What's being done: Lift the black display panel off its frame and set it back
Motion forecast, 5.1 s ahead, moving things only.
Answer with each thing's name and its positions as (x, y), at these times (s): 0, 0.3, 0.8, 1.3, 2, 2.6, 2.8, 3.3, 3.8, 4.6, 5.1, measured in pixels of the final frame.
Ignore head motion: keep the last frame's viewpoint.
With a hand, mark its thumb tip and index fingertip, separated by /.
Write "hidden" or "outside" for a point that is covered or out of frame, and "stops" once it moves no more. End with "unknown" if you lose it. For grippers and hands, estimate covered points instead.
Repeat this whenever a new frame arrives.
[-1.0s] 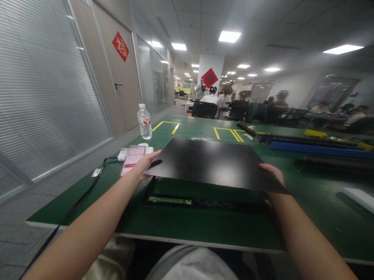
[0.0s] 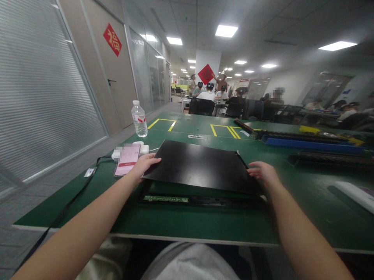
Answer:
left hand: (163, 160)/(163, 157) (163, 161)/(163, 157) (166, 163)/(165, 158) (166, 163)/(165, 157) (167, 163)/(165, 158) (166, 162)/(166, 157) (165, 162)/(167, 156) (164, 162)/(167, 154) (165, 165)/(166, 155) (166, 162)/(166, 157) (166, 168)/(164, 167)

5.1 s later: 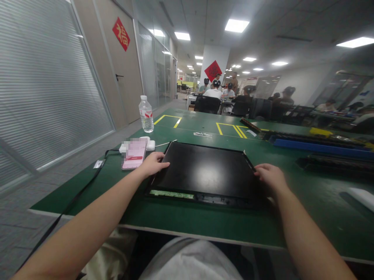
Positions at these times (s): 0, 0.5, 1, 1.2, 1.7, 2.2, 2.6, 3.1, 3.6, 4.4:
left hand: (171, 164)/(170, 163) (169, 165)/(168, 162) (171, 164)/(170, 153) (173, 173)/(175, 158) (166, 187)/(177, 167) (163, 189)/(178, 167) (163, 188)/(179, 167) (165, 160)/(168, 158) (162, 161)/(169, 158) (160, 160)/(166, 157)
right hand: (257, 170)/(254, 169) (257, 169)/(255, 169) (257, 170)/(254, 169) (257, 170)/(254, 169) (257, 171)/(254, 169) (257, 171)/(254, 169) (257, 170)/(253, 169) (258, 172)/(253, 170) (256, 178)/(249, 172) (253, 176)/(248, 171)

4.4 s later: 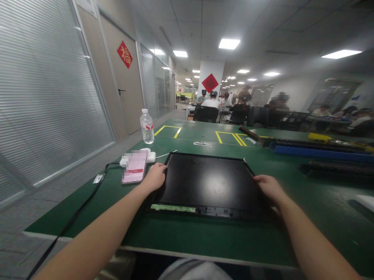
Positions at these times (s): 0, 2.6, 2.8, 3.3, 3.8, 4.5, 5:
left hand: (161, 172)/(167, 168) (160, 172)/(167, 167) (160, 172)/(167, 165) (160, 171)/(167, 168) (158, 172)/(168, 162) (163, 167)/(162, 161) (166, 167)/(162, 159)
right hand: (256, 185)/(251, 181) (335, 259)/(265, 208) (253, 167)/(248, 160) (255, 181)/(252, 176) stops

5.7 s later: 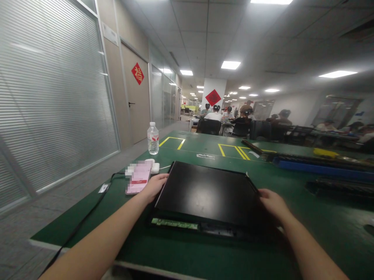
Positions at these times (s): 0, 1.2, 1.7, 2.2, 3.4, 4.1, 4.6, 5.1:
black display panel: (209, 191) (210, 186) (219, 182) hidden (276, 180) (274, 181) stops
left hand: (173, 179)/(173, 177) (177, 178)/(175, 169) (172, 172)/(173, 169) (174, 180)/(174, 174) (169, 190)/(177, 184) (168, 191)/(177, 186) (168, 191)/(176, 185) (171, 191)/(178, 186)
right hand: (258, 198)/(255, 192) (256, 189)/(254, 187) (270, 184)/(260, 189) unknown

